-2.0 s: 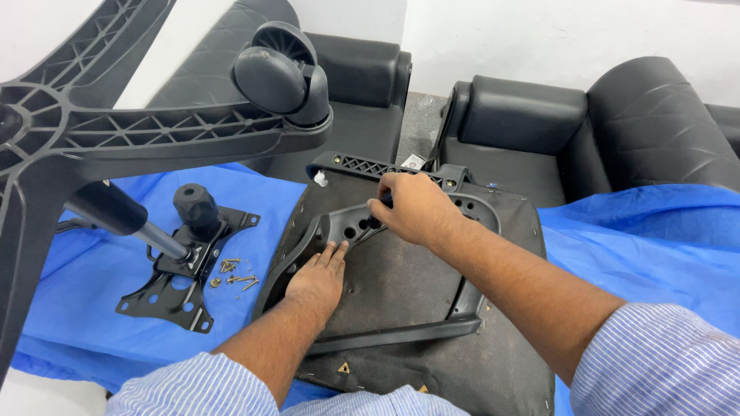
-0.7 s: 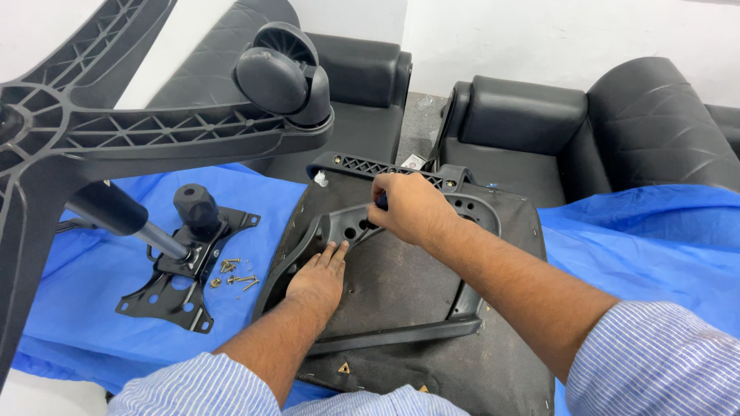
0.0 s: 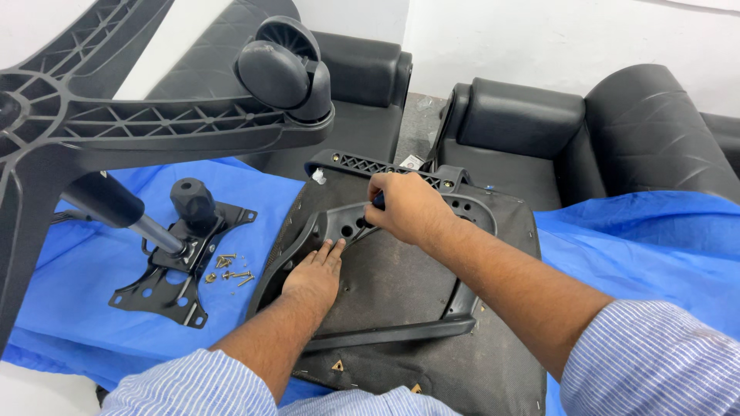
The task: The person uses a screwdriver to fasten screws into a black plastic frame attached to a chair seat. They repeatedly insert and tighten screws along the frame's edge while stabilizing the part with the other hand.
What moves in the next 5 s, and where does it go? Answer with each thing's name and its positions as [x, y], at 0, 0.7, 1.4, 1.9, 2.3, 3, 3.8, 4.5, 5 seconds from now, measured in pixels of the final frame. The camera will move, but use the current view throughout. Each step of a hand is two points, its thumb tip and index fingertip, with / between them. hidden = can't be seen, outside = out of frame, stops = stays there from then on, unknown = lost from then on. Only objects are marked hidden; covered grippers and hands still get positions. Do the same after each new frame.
black-handled screwdriver: [377, 205] [370, 209] [366, 212] [373, 204] [383, 203] [386, 209] [381, 210] [365, 216] [368, 211]
left hand: [300, 293]/[338, 259] [302, 294]/[339, 255] [300, 294]/[339, 255] [306, 297]/[339, 254] [305, 299]/[339, 254] [299, 300]/[338, 255] [309, 324]/[345, 251] [314, 291]/[342, 248] [306, 304]/[336, 250]
right hand: [370, 212]/[378, 202] [364, 222]/[369, 205] [368, 225]/[370, 214] [367, 207]/[375, 186] [379, 215]/[381, 199] [387, 220]/[386, 204] [379, 224]/[380, 210] [363, 223]/[364, 211] [372, 215]/[368, 206]

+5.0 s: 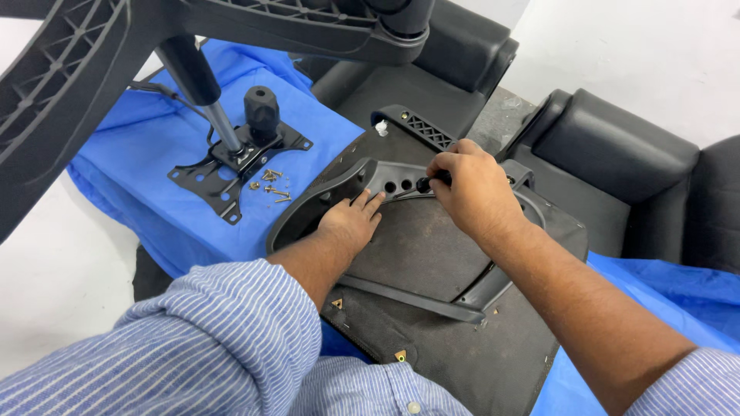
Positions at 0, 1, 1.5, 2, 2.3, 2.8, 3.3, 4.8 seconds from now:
right hand: [436, 185]/[435, 176] [429, 163]/[436, 138] [424, 158]/[426, 150] [422, 157]/[429, 158] [424, 154]/[432, 150] [440, 143]/[430, 152] [457, 135]/[447, 144] [440, 132]/[427, 145]

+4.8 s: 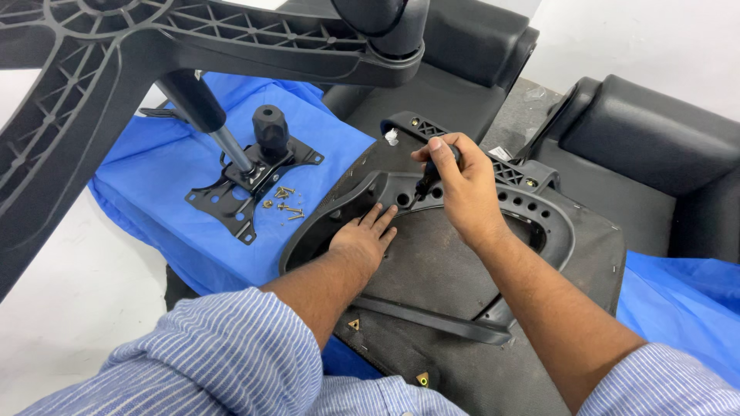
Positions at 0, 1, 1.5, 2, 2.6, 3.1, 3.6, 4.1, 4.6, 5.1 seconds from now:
left hand: [346, 268]/[394, 228] [349, 271]/[392, 228] [356, 270]/[395, 225] [351, 270]/[388, 223] [355, 266]/[388, 222] [344, 267]/[390, 226] [345, 276]/[389, 226] [337, 278]/[391, 227] [341, 283]/[389, 225] [346, 278]/[391, 225]
right hand: [435, 140]/[424, 153] [442, 153]/[426, 158] [443, 140]/[434, 153] [439, 140]/[425, 150] [452, 148]/[449, 148] [455, 147]/[443, 149] [457, 151]/[443, 152] [454, 145]/[440, 155] [449, 151]/[443, 152] [444, 158]/[441, 164]

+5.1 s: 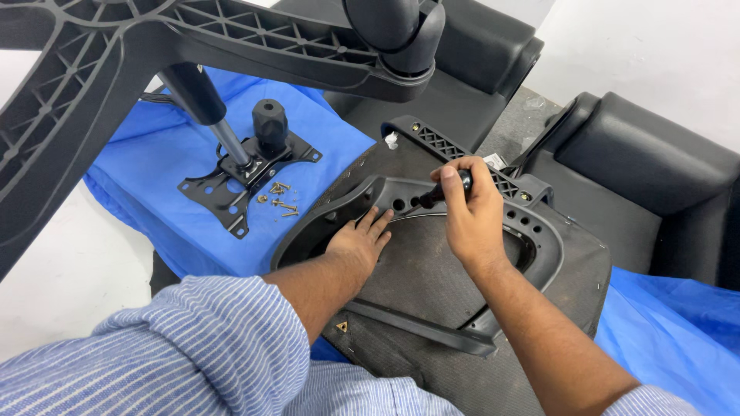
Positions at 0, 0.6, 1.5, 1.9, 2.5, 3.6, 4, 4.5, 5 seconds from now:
left hand: [337, 281]/[387, 231] [341, 280]/[388, 229] [343, 281]/[388, 229] [343, 282]/[388, 229] [338, 279]/[387, 230] [337, 295]/[385, 235] [333, 303]/[389, 237] stops
right hand: [447, 171]/[444, 177] [436, 169]/[447, 154] [441, 172]/[441, 166] [441, 172]/[442, 163] [431, 172]/[443, 164] [438, 203]/[447, 187] [424, 193]/[432, 183] [427, 209]/[436, 196] [426, 198]/[436, 189]

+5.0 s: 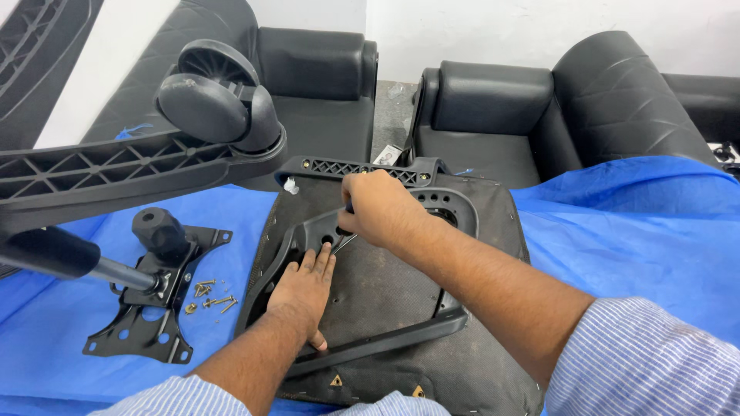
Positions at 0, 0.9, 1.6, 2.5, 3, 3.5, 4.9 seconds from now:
right hand: [349, 218]/[354, 206] [351, 222]/[353, 209] [357, 215]/[379, 211] [346, 201]/[353, 186] [339, 209]/[329, 180] [330, 196]/[332, 191] [337, 203]/[354, 198]

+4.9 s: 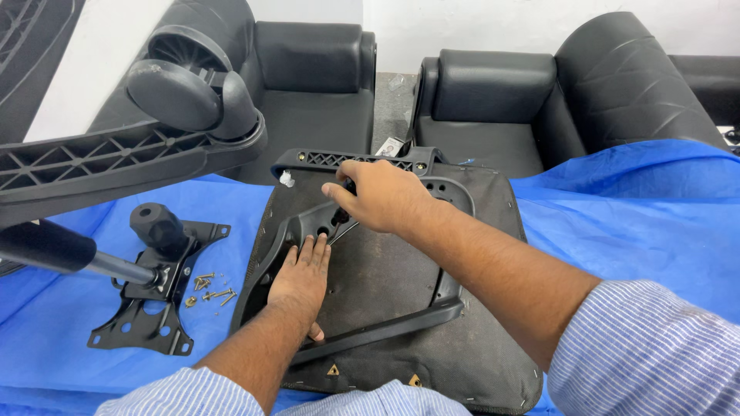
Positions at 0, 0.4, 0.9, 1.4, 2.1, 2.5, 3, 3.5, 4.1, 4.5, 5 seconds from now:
right hand: [331, 192]/[349, 187] [337, 202]/[331, 181] [343, 211]/[325, 183] [337, 197]/[321, 170] [323, 192]/[323, 184] [325, 191]/[333, 189] [337, 194]/[327, 164] [325, 177]/[324, 174] [324, 180]/[317, 181] [329, 190]/[317, 169] [335, 190]/[324, 175]

